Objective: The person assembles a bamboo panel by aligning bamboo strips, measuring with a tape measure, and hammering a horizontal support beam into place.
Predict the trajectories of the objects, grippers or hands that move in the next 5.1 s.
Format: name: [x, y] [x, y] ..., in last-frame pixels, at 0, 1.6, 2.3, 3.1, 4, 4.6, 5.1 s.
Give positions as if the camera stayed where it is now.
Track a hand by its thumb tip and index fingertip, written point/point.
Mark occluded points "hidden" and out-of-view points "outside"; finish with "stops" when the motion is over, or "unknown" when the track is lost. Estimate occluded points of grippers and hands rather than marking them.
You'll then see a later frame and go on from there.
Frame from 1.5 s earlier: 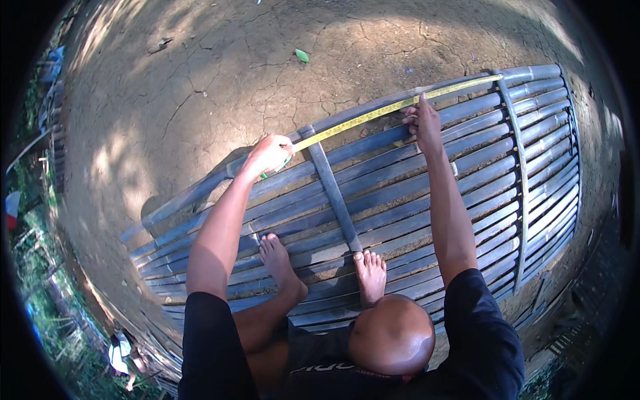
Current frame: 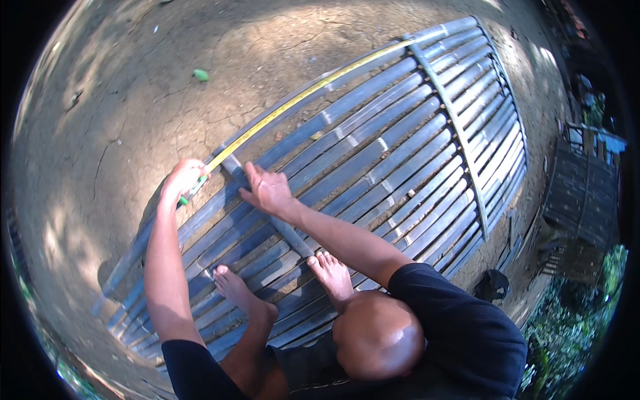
green tape measure: [193, 186] [301, 219] [418, 324] stops
black plastic bag: [492, 286] [492, 286] [492, 286] [493, 284] [497, 291] [490, 290] [507, 289]
left hand: [206, 169]/[207, 176] [254, 190]/[265, 170] [227, 162]/[224, 153] [118, 136]/[116, 128] [94, 183]/[88, 174] [92, 178]/[86, 178] [101, 202]/[96, 206]
right hand: [243, 192]/[251, 171] [297, 236]/[295, 198] [406, 319]/[413, 329] [489, 284]/[493, 288] [520, 288]/[514, 289] [521, 287]/[511, 282] [550, 294]/[542, 287]

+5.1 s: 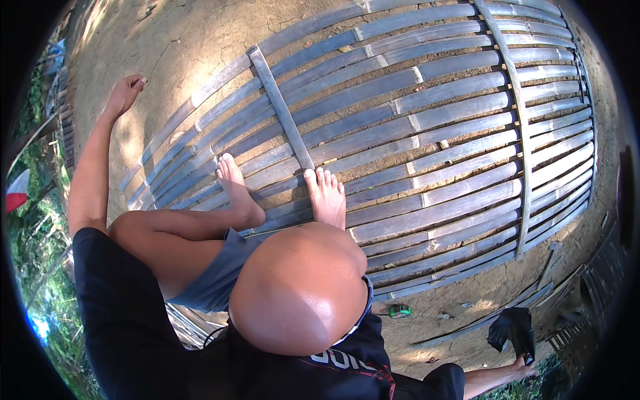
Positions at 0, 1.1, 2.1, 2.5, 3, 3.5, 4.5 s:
black plastic bag: [512, 331] outside outside stops
left hand: [147, 78]/[143, 82] [207, 111]/[211, 106] [201, 104]/[204, 104] [276, 118]/[268, 80] [296, 135]/[277, 90] [298, 144]/[278, 92] [303, 138]/[286, 86]

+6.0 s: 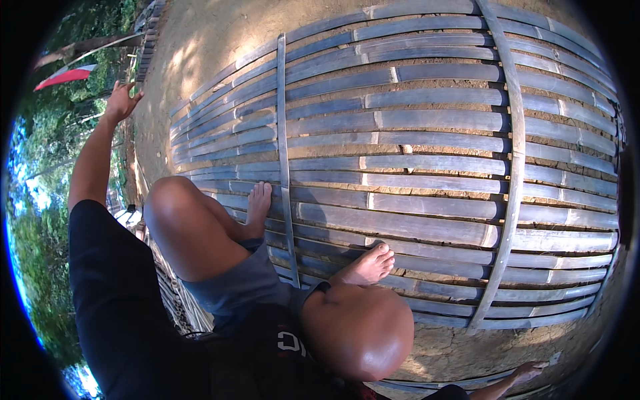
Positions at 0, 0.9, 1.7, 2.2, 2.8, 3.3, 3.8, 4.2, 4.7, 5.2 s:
wooden-handled hammer: hidden [509, 206] [342, 109] [336, 101] stops
left hand: [148, 92]/[139, 81] [253, 94]/[253, 84] [284, 79]/[284, 67] [283, 76]/[283, 65] [281, 76]/[280, 65] [282, 73]/[282, 62] [286, 74]/[286, 61] [285, 75]/[285, 62] [276, 73]/[277, 62] [276, 73]/[278, 62]
right hand: [543, 360]/[548, 364] [502, 193]/[505, 191] [350, 119]/[348, 98] [323, 69]/[321, 50] [329, 61]/[326, 49] [333, 57]/[327, 46] [336, 56]/[331, 45] [333, 57]/[329, 45] [326, 59]/[323, 46] [326, 60]/[323, 48]

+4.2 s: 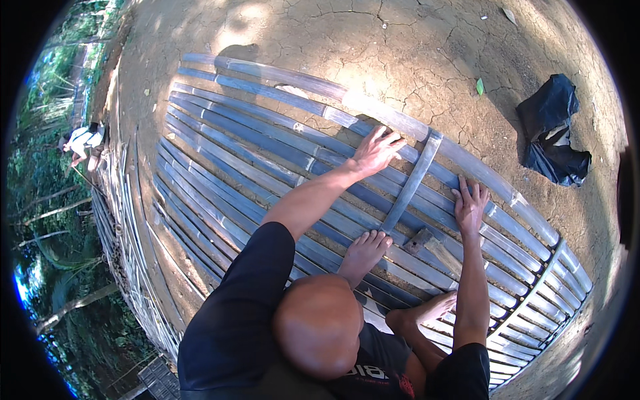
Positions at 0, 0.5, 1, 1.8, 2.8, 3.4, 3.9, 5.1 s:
left hand: [395, 154]/[405, 141] [391, 150]/[401, 138] [390, 149]/[401, 138] [394, 150]/[404, 141] [396, 154]/[402, 139] [396, 161]/[403, 109] stops

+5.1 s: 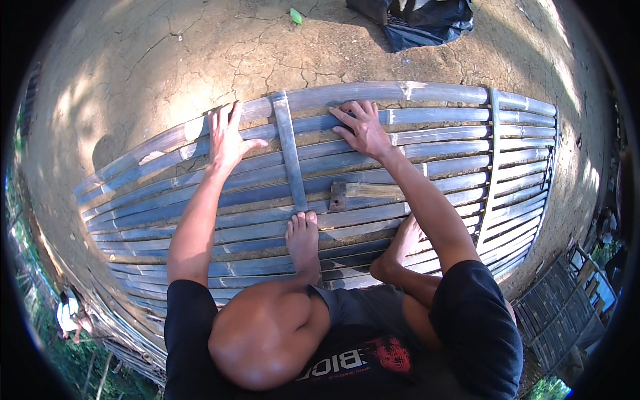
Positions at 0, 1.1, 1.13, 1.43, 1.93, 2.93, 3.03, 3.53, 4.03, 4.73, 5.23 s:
right hand: [336, 130]/[332, 108] [343, 128]/[348, 80] [343, 128]/[348, 80] [341, 122]/[347, 85] [335, 151]/[340, 134] stops

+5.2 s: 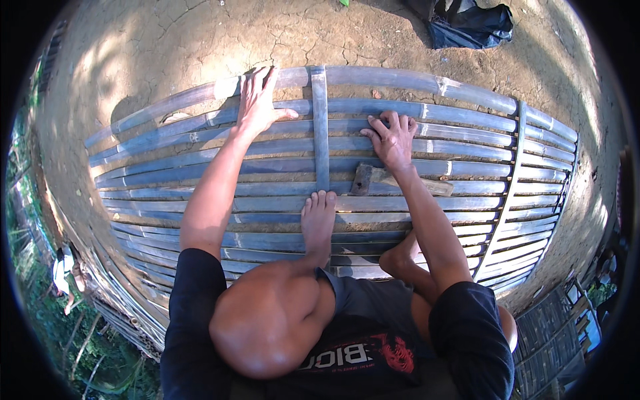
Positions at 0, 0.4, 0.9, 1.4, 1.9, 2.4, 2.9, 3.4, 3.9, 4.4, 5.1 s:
short bamboo crosspiece: [323, 186] [323, 186] [323, 186] [323, 186] [323, 186] [323, 186] [323, 186] [323, 186] [323, 186] [319, 187] [225, 161]
left hand: [295, 116]/[275, 65] [290, 91]/[279, 67] [290, 90]/[282, 71] [289, 93]/[283, 73] [288, 91]/[283, 71] [288, 89]/[282, 69] [290, 88]/[282, 70] [288, 85]/[283, 66] [303, 125]/[294, 111] [319, 160]/[302, 156] unknown
right hand: [366, 131]/[372, 121] [359, 94]/[364, 76] [345, 86]/[346, 68] [346, 86]/[347, 68] [325, 77]/[327, 57] [311, 82]/[312, 66] [317, 80]/[314, 65] [336, 60]/[335, 46] [466, 76]/[461, 64] [426, 104]/[418, 96] [484, 88]/[456, 95]

